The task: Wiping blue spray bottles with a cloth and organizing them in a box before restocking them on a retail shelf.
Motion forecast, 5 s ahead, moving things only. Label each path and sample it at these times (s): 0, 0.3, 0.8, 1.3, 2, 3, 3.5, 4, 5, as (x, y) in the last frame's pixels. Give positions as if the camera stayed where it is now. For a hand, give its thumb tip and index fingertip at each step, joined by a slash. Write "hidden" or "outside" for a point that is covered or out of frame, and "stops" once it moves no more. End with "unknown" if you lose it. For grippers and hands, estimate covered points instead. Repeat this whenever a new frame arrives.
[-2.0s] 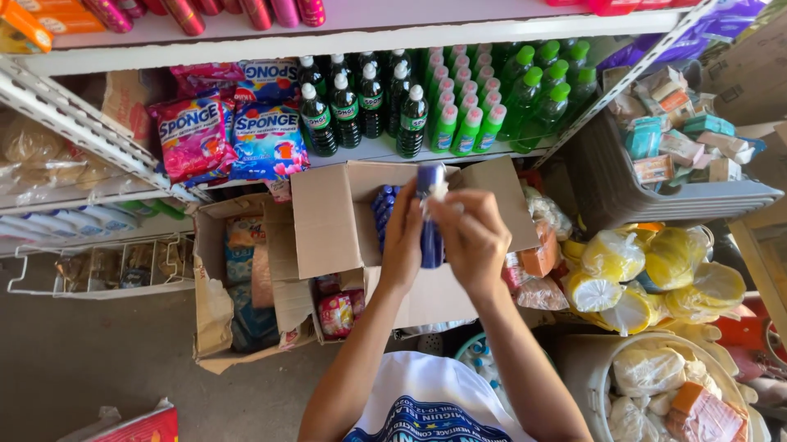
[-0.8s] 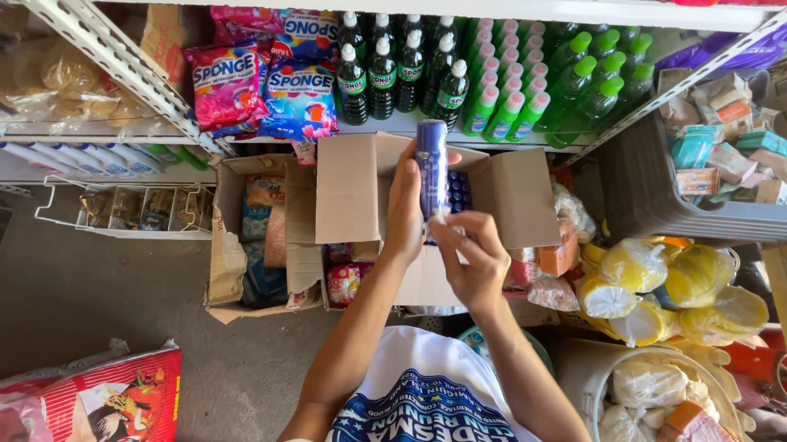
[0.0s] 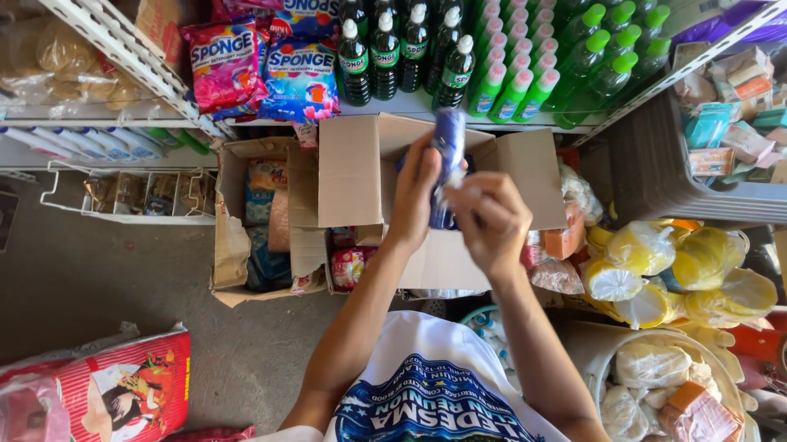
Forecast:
blue spray bottle: (446, 168) (443, 180) (450, 188) (451, 200) (442, 200) (445, 177) (433, 163) (448, 173) (463, 192)
small white cloth: (451, 184) (456, 159) (475, 126) (468, 154) (445, 147) (448, 195) (431, 224) (446, 182) (490, 141)
left hand: (432, 152)/(443, 131) (428, 170)/(448, 146) (442, 172)/(449, 149) (439, 184)/(446, 160) (433, 182)/(444, 156) (427, 161)/(451, 143) (411, 151)/(424, 125) (426, 158)/(455, 129) (485, 206)/(468, 149)
right hand: (451, 193)/(454, 199) (453, 172)/(454, 178) (466, 141)/(465, 143) (462, 154)/(472, 142) (447, 145)/(450, 155) (451, 194)/(448, 198) (432, 228)/(429, 229) (450, 181)/(453, 189) (497, 144)/(500, 145)

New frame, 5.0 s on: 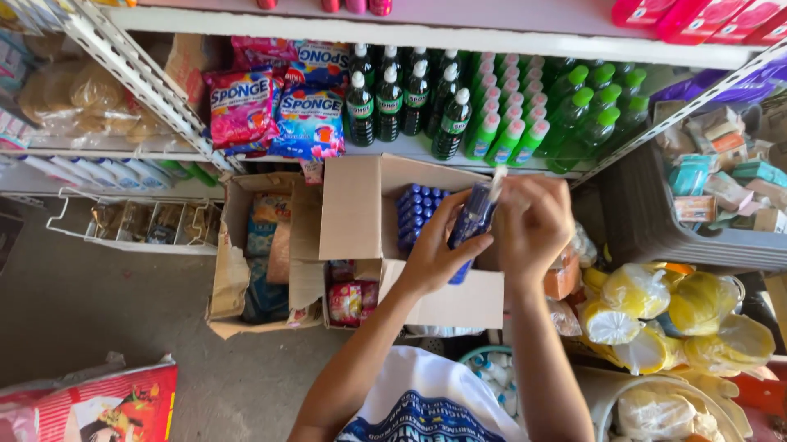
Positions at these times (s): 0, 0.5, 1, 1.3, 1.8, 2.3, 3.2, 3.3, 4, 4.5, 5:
blue spray bottle: (470, 228) (469, 224) (475, 238) (476, 235) (473, 230) (480, 242) (418, 230) (411, 234) (419, 241) hidden hidden
small white cloth: (497, 183) (498, 228) (499, 224) (501, 227) (502, 235) (502, 234) (477, 229) (473, 228) (461, 228) (489, 138) outside
left hand: (490, 242)/(475, 189) (493, 235)/(480, 220) (489, 244)/(480, 228) (490, 240)/(481, 227) (476, 245)/(480, 224) (478, 248)/(486, 231) (418, 239)/(420, 225) (410, 243)/(412, 231) (416, 227)/(414, 222) (446, 171)/(448, 164) (511, 16)/(511, 2)
right hand: (502, 186)/(505, 187) (482, 231)/(486, 212) (488, 228)/(491, 221) (490, 230)/(493, 220) (482, 233)/(486, 215) (481, 235)/(488, 229) (471, 227)/(471, 230) (467, 226)/(468, 228) (454, 224)/(454, 227) (486, 141)/(487, 138) outside

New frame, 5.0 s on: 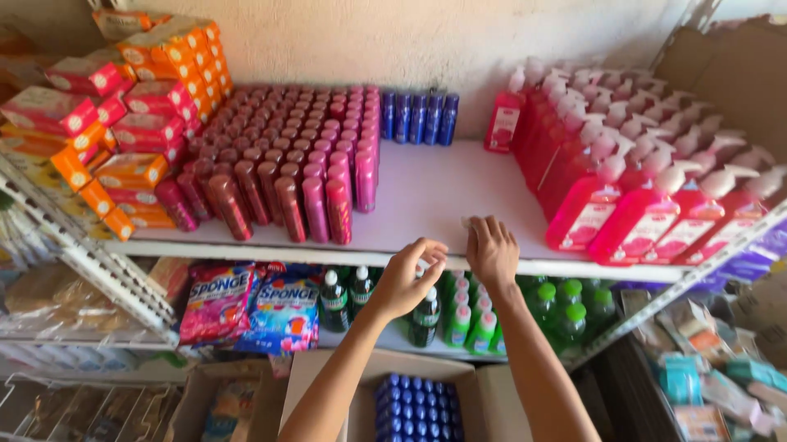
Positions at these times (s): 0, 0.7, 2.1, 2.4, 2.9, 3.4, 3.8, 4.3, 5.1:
small white cloth: (467, 225) hidden outside outside outside outside outside outside outside
blue spray bottle: (449, 119) (450, 120) outside outside outside outside outside outside outside
left hand: (445, 266)/(445, 251) (448, 112)/(458, 91) (381, 438)/(386, 406) outside/(403, 441) outside/(402, 434) outside/(390, 415) outside/(384, 427) outside/(384, 429) outside/(402, 417)
right hand: (471, 228)/(472, 224) (489, 222)/(481, 205) outside outside outside outside outside outside outside

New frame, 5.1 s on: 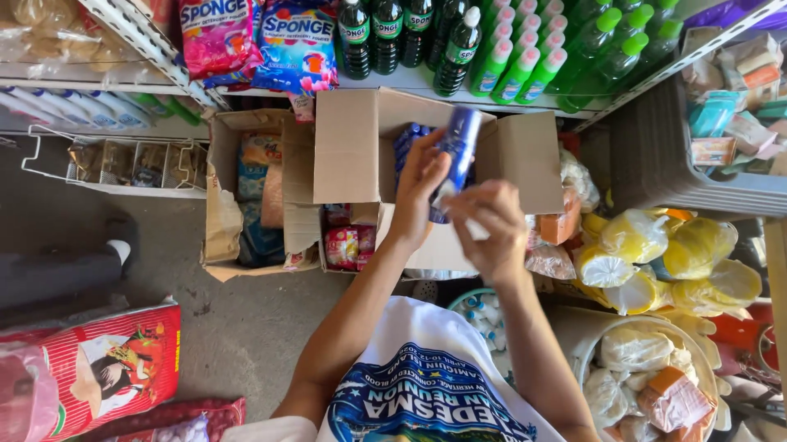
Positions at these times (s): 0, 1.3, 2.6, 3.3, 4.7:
small white cloth: (448, 196) (471, 140) (481, 125) (440, 183) (478, 126)
blue spray bottle: (454, 163) (457, 176) (458, 175) (441, 154) (453, 175)
left hand: (447, 157)/(447, 129) (444, 171)/(451, 144) (452, 168)/(460, 140) (423, 149)/(437, 127) (447, 167)/(453, 139)
right hand: (453, 205)/(447, 202) (474, 158)/(463, 169) (475, 140)/(469, 133) (439, 197)/(431, 201) (472, 139)/(468, 131)

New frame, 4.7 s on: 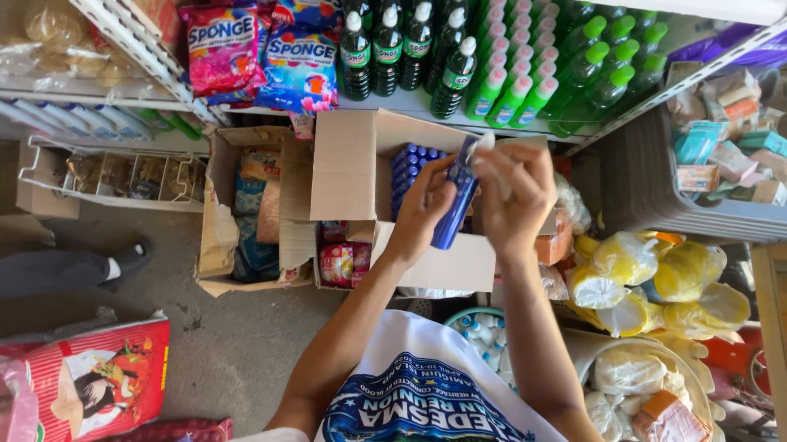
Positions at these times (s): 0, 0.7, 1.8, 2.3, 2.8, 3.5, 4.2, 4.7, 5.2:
small white cloth: (484, 147) (489, 134) (470, 159) (495, 150) (494, 143) (455, 212) (523, 191) (530, 181) (516, 187)
blue spray bottle: (457, 193) (465, 184) (460, 180) (471, 193) (469, 190) (457, 172) (496, 184) (493, 184) (483, 188)
left hand: (453, 184)/(459, 159) (460, 177)/(465, 145) (446, 174)/(459, 148) (465, 187)/(474, 161) (456, 181)/(468, 154) (447, 165)/(466, 153) (497, 195)/(513, 153) (491, 191)/(512, 156) (484, 197)/(504, 162)
right hand: (478, 159)/(474, 152) (485, 151)/(479, 144) (471, 171)/(467, 164) (491, 166)/(489, 157) (491, 161)/(484, 151) (447, 222)/(449, 214) (513, 196)/(511, 178) (522, 184)/(515, 183) (506, 189)/(508, 182)

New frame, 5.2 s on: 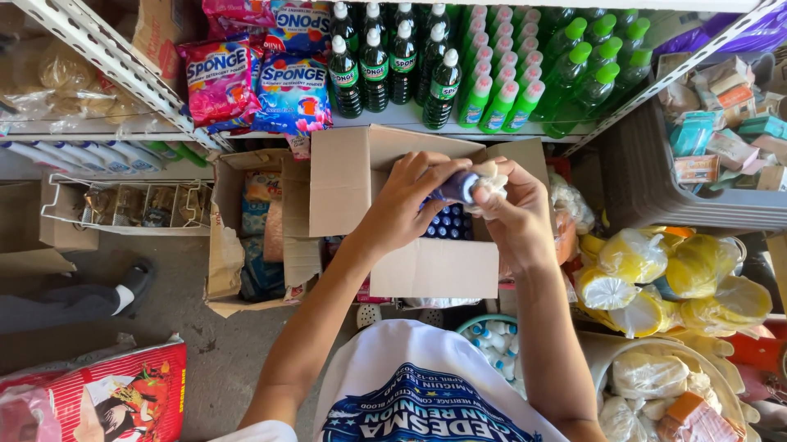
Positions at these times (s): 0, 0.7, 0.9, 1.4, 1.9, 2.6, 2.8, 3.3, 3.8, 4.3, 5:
small white cloth: (488, 184) (486, 176) (451, 195) (461, 211) (475, 209) (468, 195) (478, 195) (471, 206) (459, 200) (447, 188) (432, 107)
blue spray bottle: (455, 188) (436, 195) (429, 209) (428, 198) (442, 192) (443, 187) (444, 177) (417, 181) (403, 213) (407, 219) hidden
left hand: (458, 196)/(471, 160) (456, 216)/(452, 187) (460, 225)/(446, 204) (452, 216)/(439, 202) (467, 210)/(451, 198) (460, 208)/(456, 189) (461, 194)/(452, 180) (427, 196)/(424, 173) (397, 221)/(404, 212) (398, 208)/(403, 205) (431, 118)/(431, 83)
right hand: (478, 187)/(480, 180) (479, 178)/(474, 164) (447, 197)/(435, 182) (446, 205)/(446, 198) (458, 200)/(461, 190) (454, 196)/(453, 159) (456, 187)/(464, 175) (454, 200)/(462, 201) (447, 197)/(452, 197) (438, 188)/(436, 186) (443, 111)/(435, 83)

